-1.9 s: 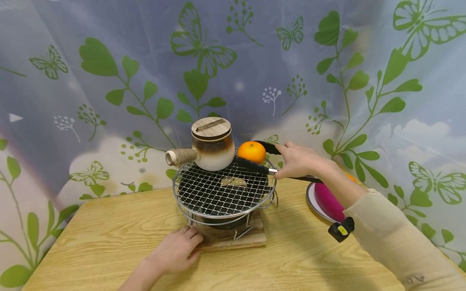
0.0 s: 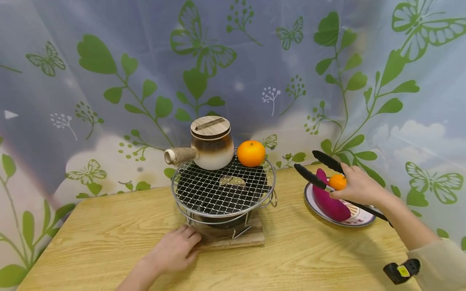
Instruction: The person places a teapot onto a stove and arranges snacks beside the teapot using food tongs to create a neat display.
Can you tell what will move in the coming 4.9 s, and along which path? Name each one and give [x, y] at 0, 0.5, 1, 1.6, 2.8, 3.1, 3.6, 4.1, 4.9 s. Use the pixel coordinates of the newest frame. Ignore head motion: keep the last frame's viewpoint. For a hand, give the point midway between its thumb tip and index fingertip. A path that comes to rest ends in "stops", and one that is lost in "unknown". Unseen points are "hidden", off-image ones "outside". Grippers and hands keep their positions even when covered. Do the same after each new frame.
black and steel food tongs: [336, 187] [358, 191] [363, 194] [361, 195] [360, 202] [362, 200] [368, 192] [356, 190] [343, 189]
orange mandarin: [339, 183] [339, 183] [339, 183] [339, 183] [344, 186] [344, 182] [344, 171] [326, 167] [310, 167]
right hand: [330, 177] [352, 184] [359, 191] [359, 195] [357, 200] [360, 197] [363, 187] [349, 183] [337, 181]

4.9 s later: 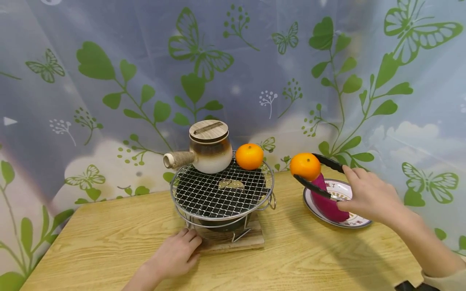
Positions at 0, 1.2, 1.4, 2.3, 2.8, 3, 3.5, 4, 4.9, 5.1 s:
black and steel food tongs: [341, 190] [312, 188] [308, 188] [300, 190] [299, 191] [299, 191] [300, 191] [307, 192] [344, 200] [347, 200]
orange mandarin: [305, 167] [269, 171] [265, 173] [257, 176] stops
right hand: [334, 182] [307, 182] [304, 182] [295, 183] [294, 184] [293, 185] [293, 186] [301, 186] [333, 187] [336, 188]

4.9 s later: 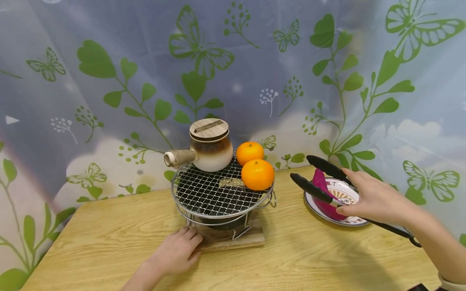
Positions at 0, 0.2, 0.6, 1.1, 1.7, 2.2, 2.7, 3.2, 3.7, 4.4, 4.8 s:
black and steel food tongs: [344, 198] [347, 198] [349, 206] [350, 210] [350, 214] [349, 217] [347, 220] [348, 219] [349, 219] stops
right hand: [333, 185] [336, 186] [340, 195] [342, 201] [343, 206] stops

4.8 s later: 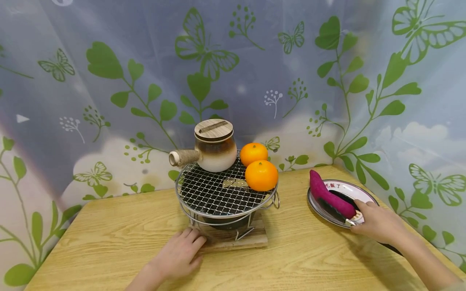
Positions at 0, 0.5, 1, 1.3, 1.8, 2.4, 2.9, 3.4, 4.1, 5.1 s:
black and steel food tongs: [355, 220] [358, 217] [364, 211] [364, 207] [361, 199] [355, 183] [343, 184] [318, 197] [292, 205] [278, 198]
purple sweet potato: [328, 198] [329, 193] [331, 186] [329, 181] [320, 171] [306, 156] [283, 160] [253, 177] [231, 195] [222, 192]
right hand: [346, 211] [350, 208] [353, 202] [354, 197] [349, 188] [342, 175] [329, 177] [305, 187] [279, 196] [269, 189]

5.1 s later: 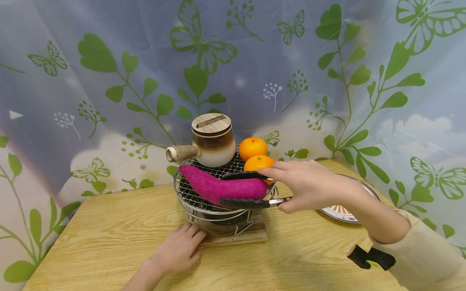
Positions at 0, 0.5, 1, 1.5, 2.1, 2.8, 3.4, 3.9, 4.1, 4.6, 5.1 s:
black and steel food tongs: [277, 194] [271, 195] [266, 195] [261, 195] [268, 195] [270, 196] [272, 196] [280, 195] [287, 193] [311, 182] [333, 175]
right hand: [268, 185] [260, 186] [256, 187] [253, 186] [258, 186] [259, 189] [262, 187] [270, 185] [277, 183] [299, 174] [322, 163]

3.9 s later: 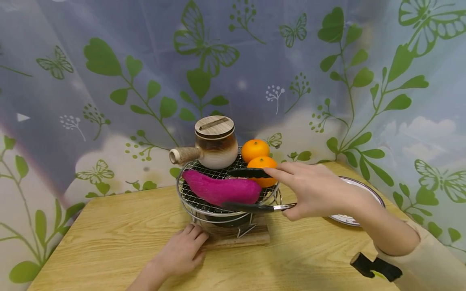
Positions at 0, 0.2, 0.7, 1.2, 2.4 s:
black and steel food tongs: [282, 197] [290, 195] [314, 184] [336, 177] [306, 204]
right hand: [273, 187] [280, 184] [302, 176] [325, 165] [291, 186]

